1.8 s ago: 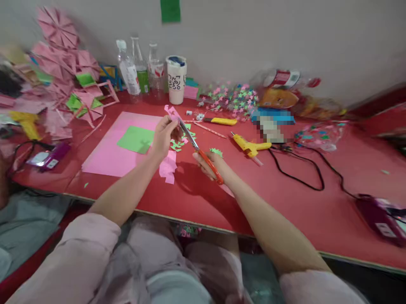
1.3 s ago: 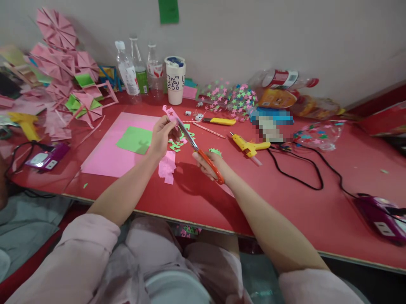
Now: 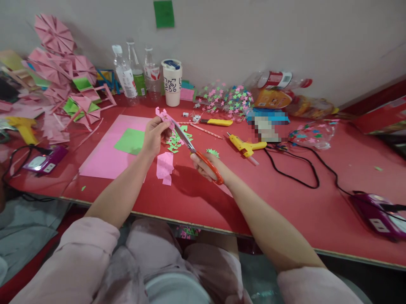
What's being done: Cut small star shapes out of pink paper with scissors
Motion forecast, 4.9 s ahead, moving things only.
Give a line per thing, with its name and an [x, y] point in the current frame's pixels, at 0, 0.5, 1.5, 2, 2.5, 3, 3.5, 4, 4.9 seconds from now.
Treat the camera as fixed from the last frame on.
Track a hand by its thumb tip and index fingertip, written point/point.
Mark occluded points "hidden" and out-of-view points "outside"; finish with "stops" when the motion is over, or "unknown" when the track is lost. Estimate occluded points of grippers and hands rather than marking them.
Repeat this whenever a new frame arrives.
small pink paper piece: [164, 116] [166, 117] [169, 121] [165, 117] [167, 114] [171, 112] stops

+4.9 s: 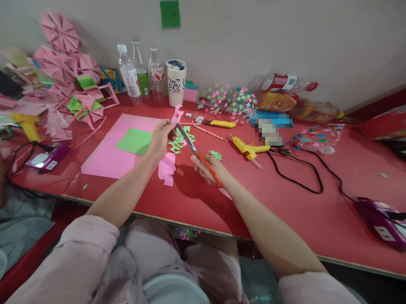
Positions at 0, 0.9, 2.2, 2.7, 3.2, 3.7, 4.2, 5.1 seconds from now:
red-handled scissors: [197, 154] [198, 153] [197, 153] [196, 154] [197, 153] [198, 152] [198, 151] [224, 139]
small pink paper piece: [177, 115] [177, 115] [174, 114] [175, 116] [178, 117] [177, 117] [172, 113] [202, 151]
left hand: [175, 124]/[173, 127] [174, 124]/[172, 128] [176, 123]/[173, 129] [178, 124]/[175, 130] [180, 125]/[177, 132] [179, 125]/[176, 131] [174, 122]/[172, 127] [203, 153]/[198, 158]
right hand: [187, 155]/[197, 168] [188, 155]/[199, 168] [190, 155]/[196, 169] [190, 155]/[194, 170] [191, 154]/[195, 170] [189, 153]/[197, 167] [190, 154]/[196, 168] [203, 148]/[206, 154]

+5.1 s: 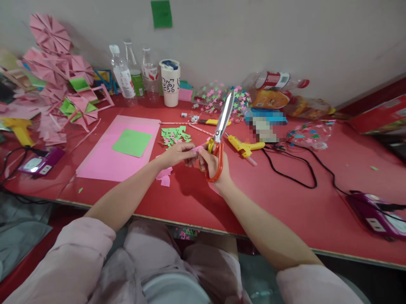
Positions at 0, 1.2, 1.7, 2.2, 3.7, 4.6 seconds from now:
red-handled scissors: [219, 138] [193, 154] stops
small pink paper piece: [197, 150] [168, 123] [174, 124] [175, 123] [169, 123] [173, 123]
left hand: [199, 153]/[194, 157] [167, 120]/[166, 126] [171, 123]/[171, 128] [172, 126]/[170, 128] stops
right hand: [198, 147]/[202, 153] [181, 160]/[197, 168] [183, 156]/[195, 167] [184, 155]/[192, 168] stops

